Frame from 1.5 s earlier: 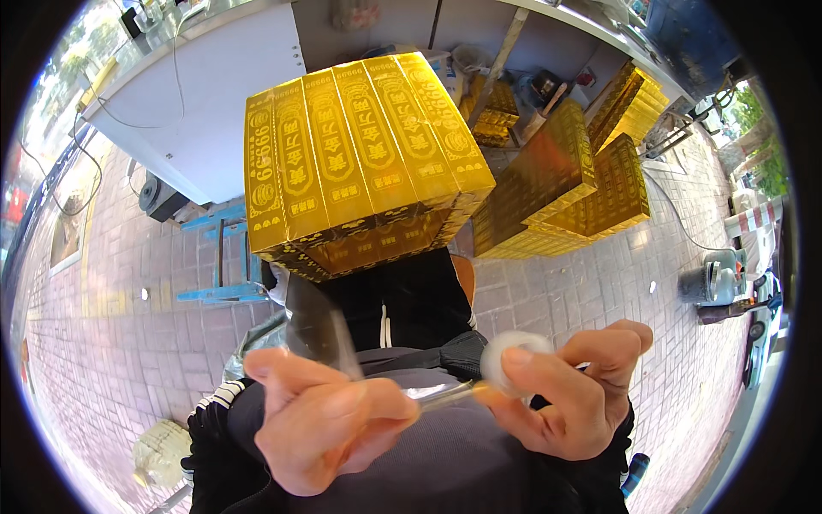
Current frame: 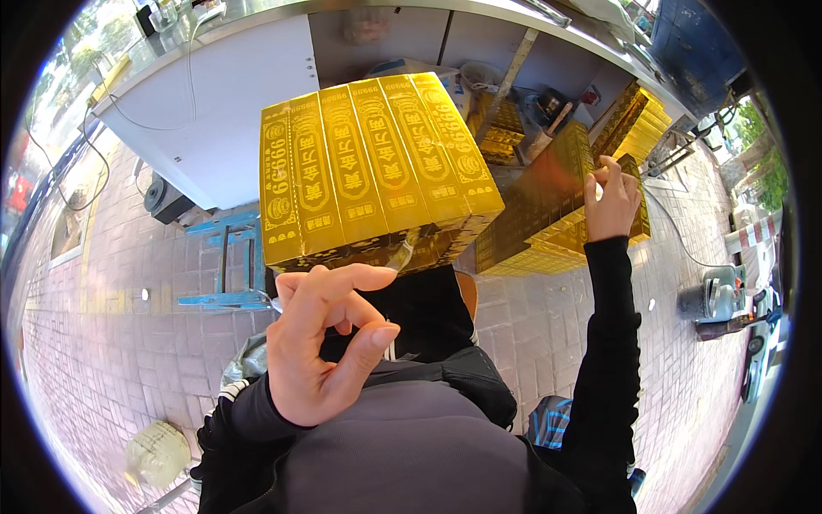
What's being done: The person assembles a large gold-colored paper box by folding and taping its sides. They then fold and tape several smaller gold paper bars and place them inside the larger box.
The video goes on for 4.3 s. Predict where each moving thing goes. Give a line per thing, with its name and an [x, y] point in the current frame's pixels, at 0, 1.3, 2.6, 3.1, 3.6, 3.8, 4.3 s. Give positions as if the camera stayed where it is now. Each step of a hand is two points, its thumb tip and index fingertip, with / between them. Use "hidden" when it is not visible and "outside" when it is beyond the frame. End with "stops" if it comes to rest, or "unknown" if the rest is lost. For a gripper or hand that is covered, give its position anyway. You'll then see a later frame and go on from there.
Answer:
large gold paper box: [375, 173] [382, 193] [380, 201] [370, 205] [370, 205] [370, 205] [375, 197]
left hand: [392, 330]/[374, 271] [329, 237]/[308, 169] [341, 242]/[304, 173] [311, 259]/[297, 181] [338, 333]/[324, 248] [283, 285]/[247, 197] [319, 276]/[298, 210]
right hand: [591, 177]/[601, 160] [329, 237]/[339, 232] [330, 242]/[342, 234] [353, 262]/[363, 249] [375, 308]/[377, 292] [382, 298]/[382, 293] [344, 277]/[348, 278]

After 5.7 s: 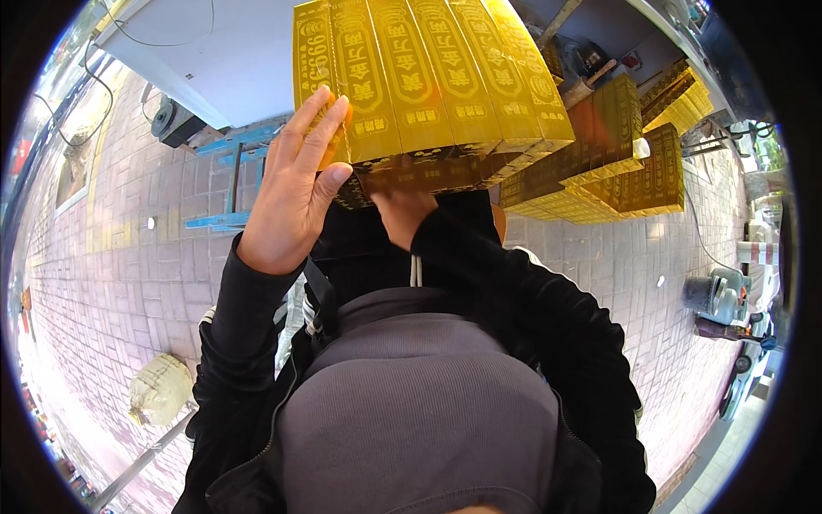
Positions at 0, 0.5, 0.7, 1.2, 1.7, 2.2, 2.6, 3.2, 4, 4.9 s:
large gold paper box: [428, 100] [430, 92] [431, 90] [431, 90] [421, 88] [424, 76] [410, 143] [401, 164] [389, 146] [387, 113]
left hand: [348, 166]/[341, 106] [354, 165]/[344, 108] [352, 166]/[345, 108] [362, 171]/[353, 112] [352, 165]/[345, 106] [327, 12]/outside outside/[313, 11] [282, 64]/[330, 71] [300, 86]/[316, 77] [284, 28]/[307, 37]
right hand: [376, 202]/[367, 165] [379, 202]/[371, 184] [375, 210]/[371, 188] [352, 136]/[347, 120] [359, 168]/[353, 151] [419, 180]/[401, 145] [458, 32]/[429, 19] [388, 42]/[400, 63] [473, 55]/[464, 54] outside/[430, 10]

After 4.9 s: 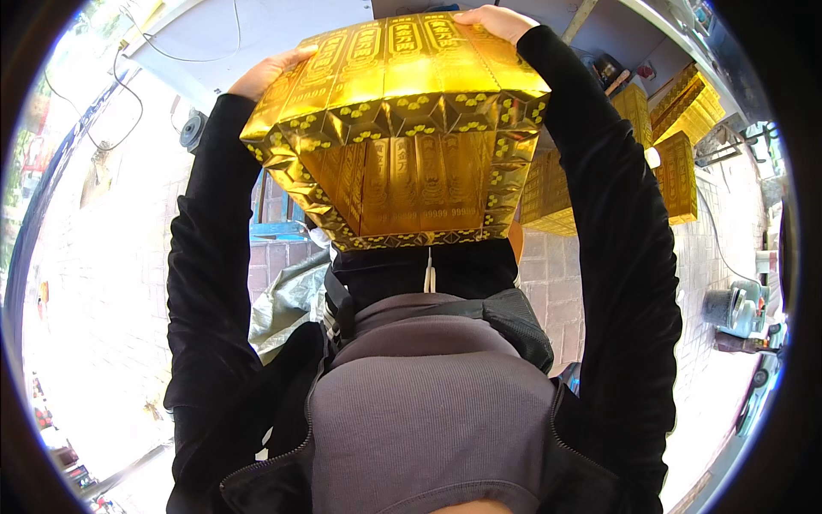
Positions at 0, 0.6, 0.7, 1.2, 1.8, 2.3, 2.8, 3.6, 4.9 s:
large gold paper box: [405, 131] [458, 115] [457, 115] [429, 131] [424, 129] [426, 130] [432, 126] [426, 125] [435, 113]
small roll of clear tape: [651, 157] [651, 157] [651, 157] [651, 157] [651, 157] [651, 157] [651, 157] [651, 157] [642, 184]
left hand: [306, 51]/[327, 59] [370, 34]/[369, 38] [380, 40]/[378, 45] [307, 69]/[345, 77] [307, 66]/[340, 75] [294, 28]/[274, 43] outside/[266, 6] [297, 147]/[322, 139] [470, 246]/[500, 197]
right hand: [444, 18]/[443, 31] [520, 11]/[507, 23] [521, 16]/[509, 22] [501, 53]/[486, 62] [492, 51]/[477, 61] [497, 53]/[483, 66] [508, 49]/[491, 62] [538, 96]/[502, 100] [654, 195]/[661, 155]

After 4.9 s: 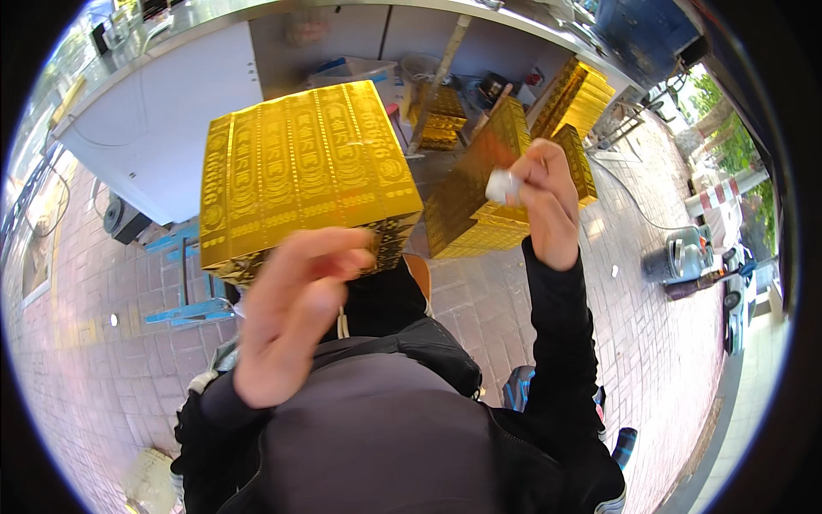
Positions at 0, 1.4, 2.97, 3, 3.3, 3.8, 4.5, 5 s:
small roll of clear tape: [502, 188] [536, 473] [605, 390] [622, 313] [593, 252] [557, 195] [529, 157] [529, 157]
strip of clear tape: hidden hidden hidden hidden hidden [168, 210] [243, 248] hidden
strip of clear tape: hidden hidden hidden hidden [292, 341] [279, 276] [318, 322] hidden
left hand: [327, 287]/[351, 241] outside unknown
right hand: [525, 193]/[526, 154] outside [614, 331]/[623, 308] [624, 285]/[632, 258] [538, 148]/[543, 142] [528, 159]/[537, 139] [341, 324]/[336, 310] [300, 238]/[305, 247]

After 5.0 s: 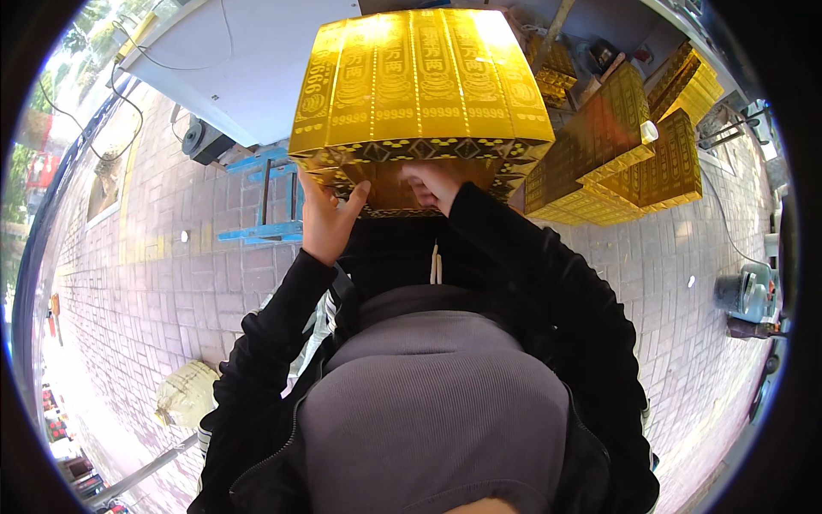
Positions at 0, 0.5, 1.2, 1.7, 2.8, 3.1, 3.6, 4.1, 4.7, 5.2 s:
large gold paper box: [420, 113] [410, 95] [413, 97] [421, 100] [422, 75] [419, 106] [394, 104] [373, 101] [378, 102] [391, 109]
strip of clear tape: hidden hidden hidden hidden hidden hidden [324, 97] [305, 86] [341, 89] [344, 89]
left hand: [364, 186]/[321, 152] [350, 138]/[318, 115] [358, 157]/[329, 141] [366, 160]/[336, 147] [359, 73]/[306, 70] [336, 140]/[271, 53] [338, 168]/[325, 107] [327, 149]/[318, 99] [372, 178]/[343, 99] [382, 209]/[344, 100]
right hand: [399, 167]/[404, 177] [388, 135]/[404, 136] [390, 173]/[399, 172] [380, 172]/[391, 178] [436, 176]/[418, 94] [454, 211]/[440, 112] [442, 201]/[408, 107] [393, 184]/[364, 178] [404, 188]/[372, 192] [467, 195]/[442, 169]

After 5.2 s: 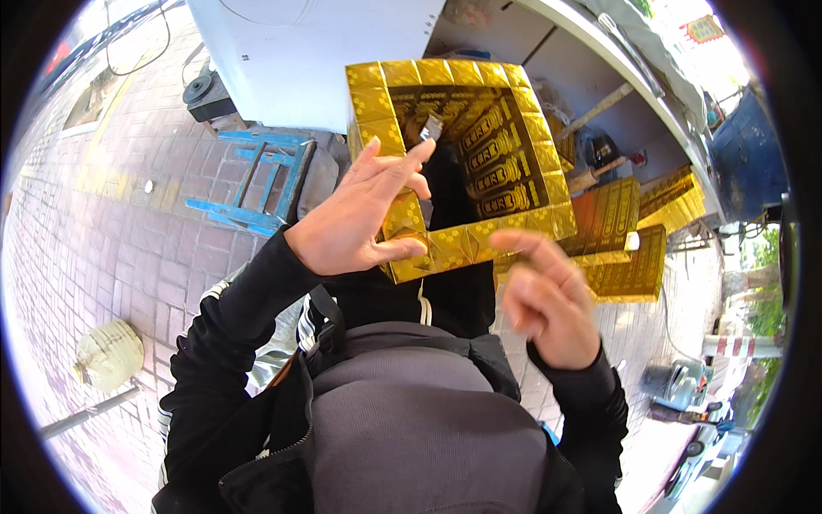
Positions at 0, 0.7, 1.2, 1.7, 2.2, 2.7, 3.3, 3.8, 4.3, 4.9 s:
large gold paper box: [459, 164] [437, 182] [436, 171] [452, 164] [471, 158] [527, 147] [488, 184] [494, 187] [488, 185] [491, 180]
strip of clear tape: [432, 128] hidden hidden hidden hidden hidden [529, 226] [507, 249] [485, 270] hidden
left hand: [416, 253]/[430, 140] [284, 158]/[272, 107] [334, 174]/[373, 165] [338, 178]/[382, 168] [343, 159]/[369, 161] [465, 178]/[392, 39] [483, 301]/[515, 235] [481, 324]/[508, 229] [481, 297]/[482, 210] [477, 295]/[479, 213]
right hand: [522, 276]/[498, 243] [535, 185]/[560, 171] [572, 203]/[610, 184] [566, 197]/[591, 180] [569, 200]/[590, 184] [525, 205]/[516, 197] [580, 242]/[587, 222] [554, 266]/[563, 261] [498, 285]/[506, 276] [486, 280]/[503, 270]

